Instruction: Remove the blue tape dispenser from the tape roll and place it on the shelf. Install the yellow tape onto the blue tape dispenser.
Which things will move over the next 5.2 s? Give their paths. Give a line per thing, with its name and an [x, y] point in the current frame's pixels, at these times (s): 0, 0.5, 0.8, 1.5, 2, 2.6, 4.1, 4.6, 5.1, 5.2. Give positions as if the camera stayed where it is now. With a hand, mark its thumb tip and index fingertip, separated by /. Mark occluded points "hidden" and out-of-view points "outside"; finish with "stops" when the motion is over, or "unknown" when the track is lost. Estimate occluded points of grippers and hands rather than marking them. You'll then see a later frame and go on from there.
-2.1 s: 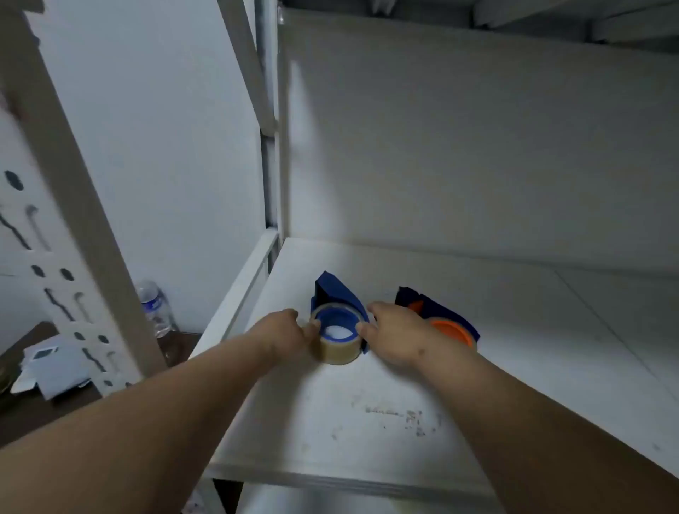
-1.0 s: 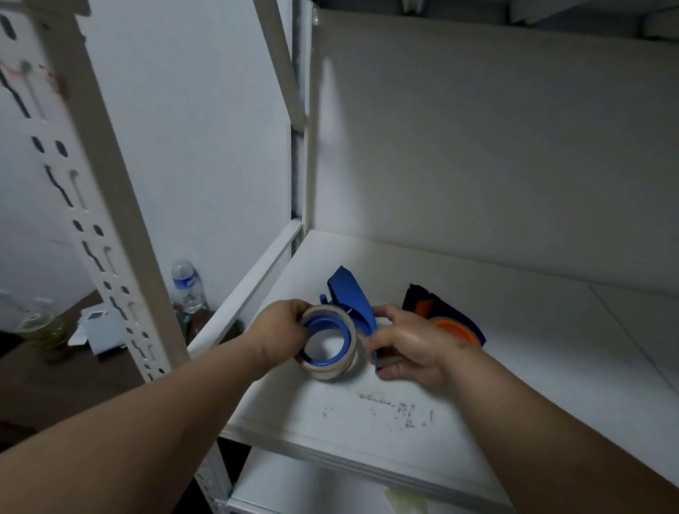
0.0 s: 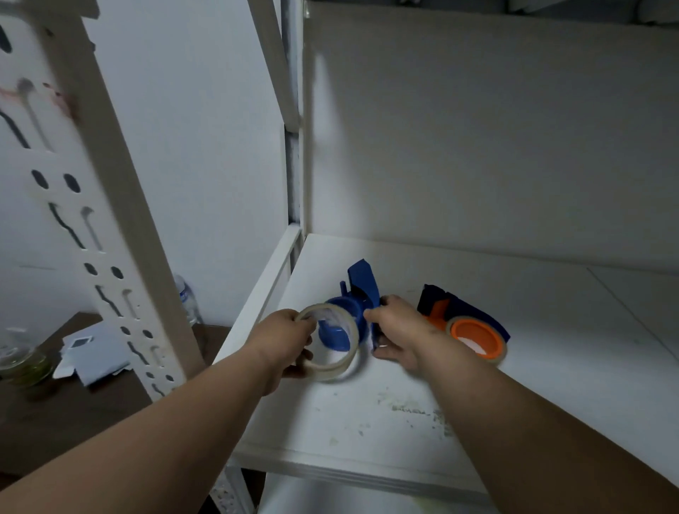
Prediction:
blue tape dispenser: [353, 305] [383, 272] [380, 284] [485, 306] outside outside outside outside outside outside
tan tape roll: [326, 341] [335, 326] [342, 333] [345, 322] stops
left hand: [310, 318]/[315, 326] [321, 310]/[308, 316] [321, 275]/[326, 300] [469, 301]/[474, 310] outside outside outside outside outside outside
right hand: [367, 317]/[363, 311] [396, 283]/[406, 267] [398, 297]/[400, 280] [503, 334]/[498, 309] outside outside outside outside outside outside

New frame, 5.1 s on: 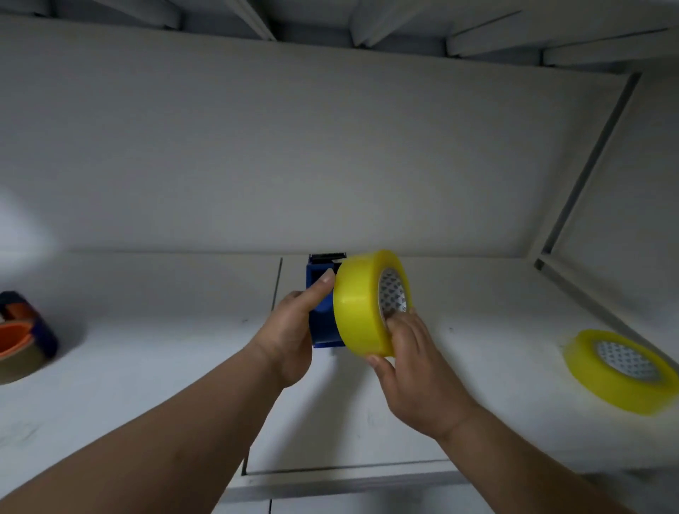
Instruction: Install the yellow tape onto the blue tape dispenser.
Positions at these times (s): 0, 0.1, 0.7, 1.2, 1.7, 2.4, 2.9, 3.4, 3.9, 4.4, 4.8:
blue tape dispenser: [323, 301] [313, 297] [191, 295] [105, 315] [97, 305] [15, 312] outside outside outside outside outside
yellow tape roll: [372, 303] [356, 314] [209, 348] [117, 380] [107, 366] [49, 378] outside outside outside outside outside
left hand: [339, 273]/[336, 284] [333, 288]/[333, 293] [201, 344]/[204, 312] [90, 374]/[119, 336] [107, 355]/[112, 322] outside/[35, 334] outside outside outside outside outside
right hand: [368, 350]/[375, 322] [352, 364]/[361, 332] [202, 332]/[246, 296] [157, 315]/[133, 323] [132, 307]/[139, 317] [112, 328]/[78, 309] outside outside outside outside outside

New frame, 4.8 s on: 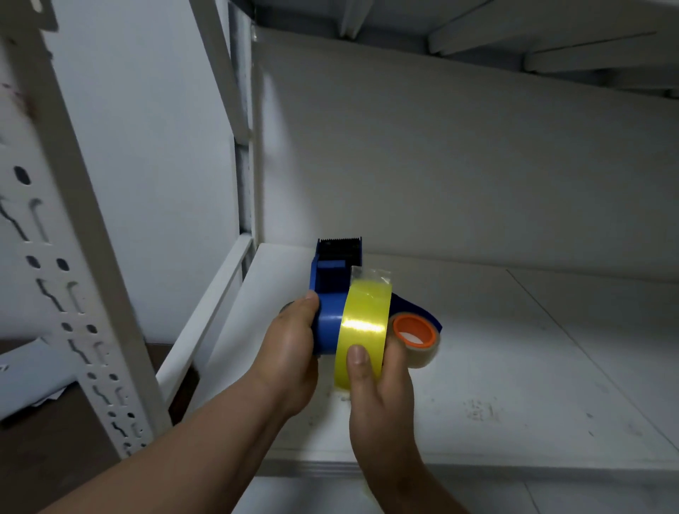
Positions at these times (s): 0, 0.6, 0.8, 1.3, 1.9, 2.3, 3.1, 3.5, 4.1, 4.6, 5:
blue tape dispenser: [332, 295] [344, 295] [346, 282] [365, 293] [351, 282] [353, 280] [353, 256] [354, 266] [350, 262] [343, 263] [333, 263]
yellow tape roll: [363, 333] [431, 305] [421, 309] [419, 331] [391, 322] [393, 313] [364, 312] [357, 328] [353, 322] [345, 319] [341, 321]
left hand: [312, 295]/[335, 299] [330, 293]/[335, 294] [336, 279]/[343, 282] [362, 296]/[365, 297] [345, 282]/[358, 287] [344, 284]/[357, 287] [374, 303]/[364, 299] [364, 290]/[344, 310] [364, 304]/[356, 300] [359, 299]/[329, 302] [350, 299]/[323, 297]
right hand: [354, 345]/[359, 320] [429, 308]/[417, 311] [427, 326]/[413, 318] [423, 335]/[409, 335] [392, 321]/[384, 325] [390, 326]/[384, 317] [366, 303]/[357, 304] [374, 256]/[379, 250] [379, 259]/[379, 264] [362, 264]/[372, 272] [367, 261]/[372, 277]

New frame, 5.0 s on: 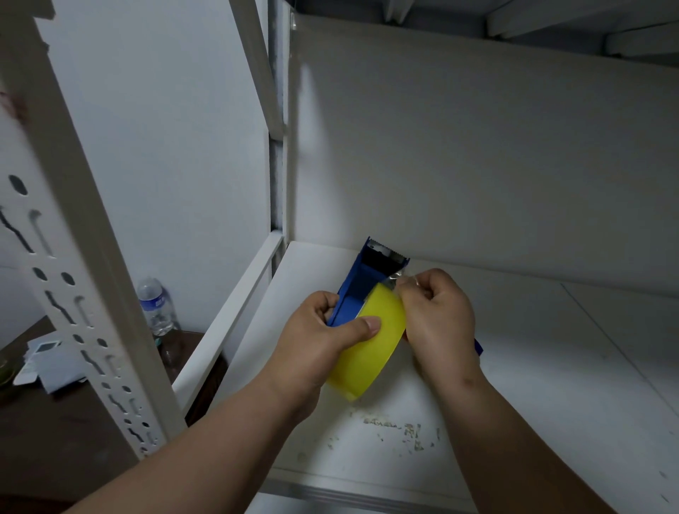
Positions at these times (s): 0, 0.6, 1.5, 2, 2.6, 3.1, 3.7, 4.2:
blue tape dispenser: [364, 278] [363, 273] [362, 282] [357, 291] [354, 298] [354, 303] [359, 295] [359, 292]
yellow tape roll: [368, 342] [366, 341] [370, 352] [360, 364] [354, 372] [351, 376] [354, 379] [350, 363]
left hand: [381, 324]/[350, 312] [380, 328]/[341, 318] [379, 335]/[359, 324] [364, 329]/[369, 300] [351, 338]/[363, 307] [375, 346]/[363, 311] [371, 330]/[362, 313] [367, 322]/[367, 304]
right hand: [402, 276]/[406, 295] [406, 281]/[406, 294] [398, 274]/[405, 293] [390, 282]/[396, 298] [380, 293]/[395, 308] [388, 284]/[397, 300] [397, 287]/[399, 297] [394, 282]/[402, 300]

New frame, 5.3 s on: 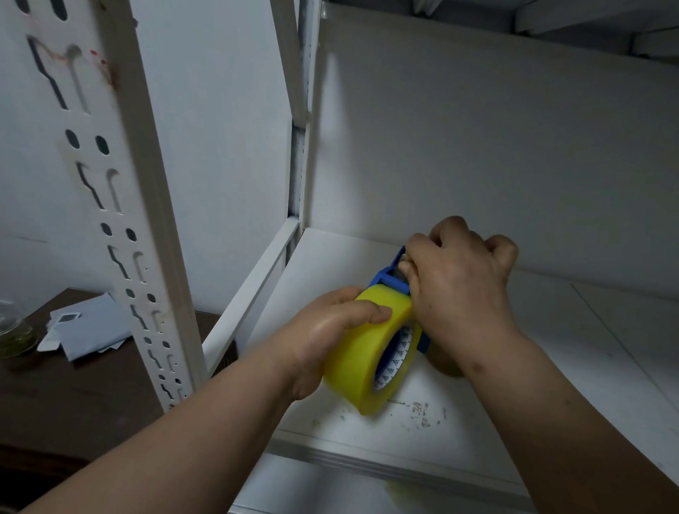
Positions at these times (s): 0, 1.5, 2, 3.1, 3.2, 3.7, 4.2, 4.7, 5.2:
blue tape dispenser: [392, 280] [396, 297] [390, 289] [394, 290] [397, 290] [395, 300] [390, 290] [394, 281] [395, 283]
yellow tape roll: [372, 349] [360, 354] [358, 343] [354, 336] [356, 340] [353, 343] [350, 337] [351, 330] [355, 333]
left hand: [387, 319]/[389, 310] [376, 323]/[377, 309] [373, 320]/[373, 296] [384, 293]/[368, 300] [383, 295]/[370, 302] [383, 316]/[373, 305] [367, 303]/[361, 303] [361, 294]/[359, 291] [363, 303]/[362, 295]
right hand: [421, 265]/[423, 268] [407, 257]/[415, 263] [408, 242]/[410, 249] [421, 233]/[432, 244] [426, 232]/[435, 241] [435, 229]/[438, 239] [437, 220]/[436, 229] [436, 219]/[437, 226] [423, 249]/[429, 256]

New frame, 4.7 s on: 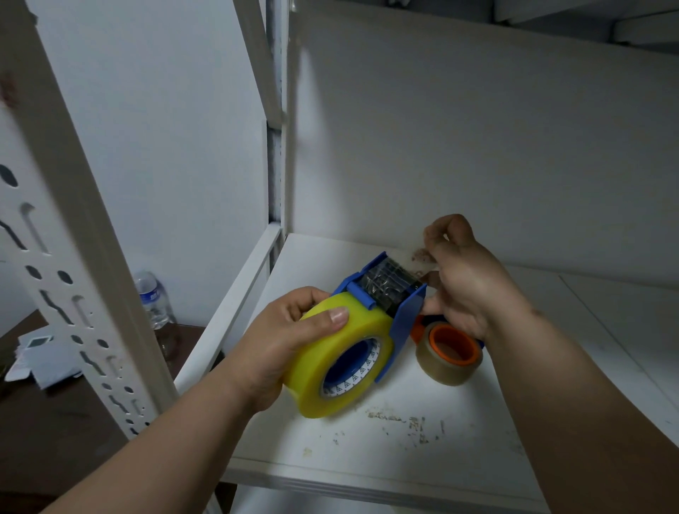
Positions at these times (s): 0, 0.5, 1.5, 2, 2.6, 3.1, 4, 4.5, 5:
blue tape dispenser: [382, 299] [383, 300] [374, 299] [377, 327] [394, 330] [381, 316] [340, 326] [312, 348] [336, 308]
yellow tape roll: [338, 356] [342, 359] [348, 370] [361, 377] [369, 381] [366, 371] [338, 390] [315, 404] [331, 348]
left hand: [347, 316]/[345, 311] [349, 326]/[348, 315] [339, 320]/[342, 318] [367, 370]/[375, 336] [372, 384]/[369, 311] [373, 365]/[377, 324] [298, 325]/[329, 343] [292, 388]/[295, 385] [314, 341]/[302, 317]
right hand: [423, 225]/[425, 234] [412, 257]/[418, 265] [409, 322]/[385, 261] [405, 279]/[368, 282] [397, 295]/[388, 287] [410, 282]/[385, 289] [353, 385]/[366, 352] [331, 383]/[337, 357] [356, 333]/[367, 306]

